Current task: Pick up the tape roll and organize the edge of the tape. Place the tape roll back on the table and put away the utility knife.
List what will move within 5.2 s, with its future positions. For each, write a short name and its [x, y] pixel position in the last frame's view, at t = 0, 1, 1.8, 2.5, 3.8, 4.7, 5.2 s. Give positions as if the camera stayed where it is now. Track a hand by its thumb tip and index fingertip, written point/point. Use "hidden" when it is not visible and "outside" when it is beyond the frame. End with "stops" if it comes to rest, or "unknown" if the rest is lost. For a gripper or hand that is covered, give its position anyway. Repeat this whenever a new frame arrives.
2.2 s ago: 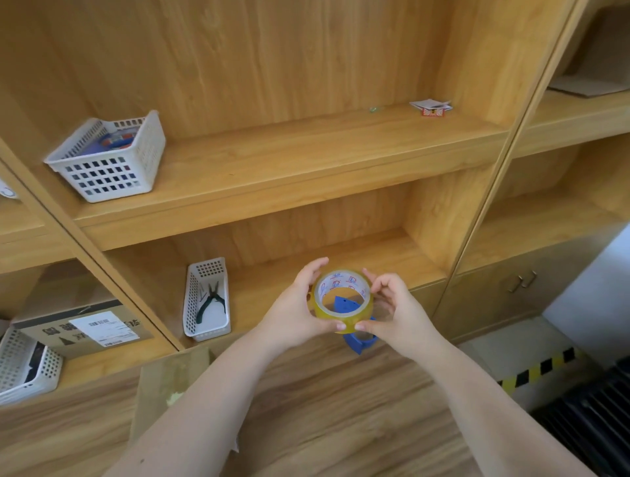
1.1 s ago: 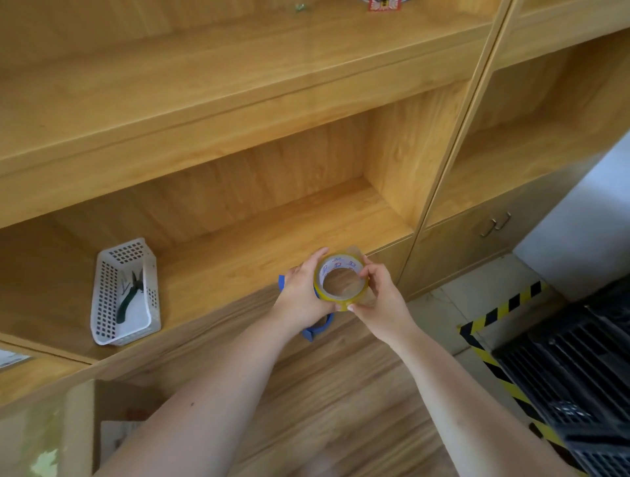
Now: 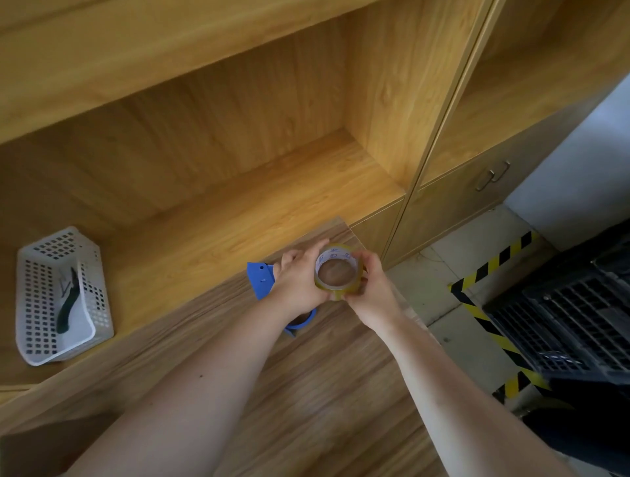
left hand: [344, 294]/[327, 238] [297, 311]/[306, 271] [190, 424]/[184, 375] outside outside outside outside
right hand: [338, 294]/[350, 255] [337, 307]/[339, 278] [240, 427]/[240, 379] outside outside outside outside

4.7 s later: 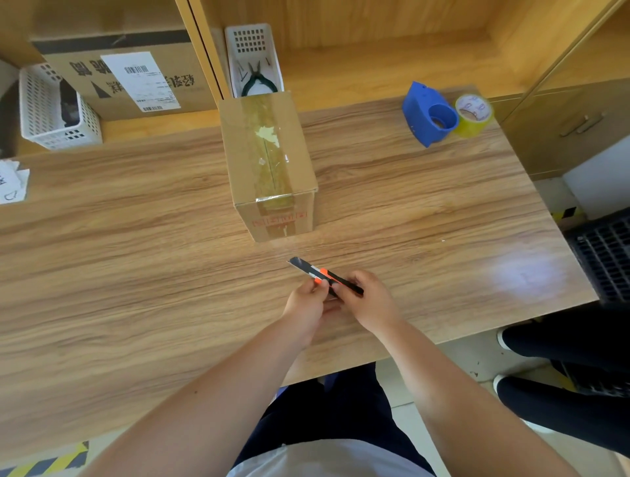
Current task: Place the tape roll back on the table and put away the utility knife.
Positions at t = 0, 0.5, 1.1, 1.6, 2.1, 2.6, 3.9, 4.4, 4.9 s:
orange and black utility knife: [333, 280] [360, 284] [368, 249] [376, 232] [384, 216] [387, 200] [391, 155] [388, 139] [389, 136]
left hand: [326, 284]/[337, 284] [347, 267]/[354, 271] [353, 231]/[363, 237] [362, 209]/[372, 215] [370, 193]/[378, 199] [375, 174]/[383, 180] [381, 130]/[381, 129] [389, 130]/[379, 125] [387, 133]/[376, 122]
right hand: [335, 283]/[346, 293] [351, 263]/[360, 295] [370, 235]/[370, 256] [380, 217]/[378, 237] [391, 204]/[388, 217] [395, 193]/[387, 198] [406, 181]/[406, 166] [402, 160]/[404, 148] [400, 156]/[401, 145]

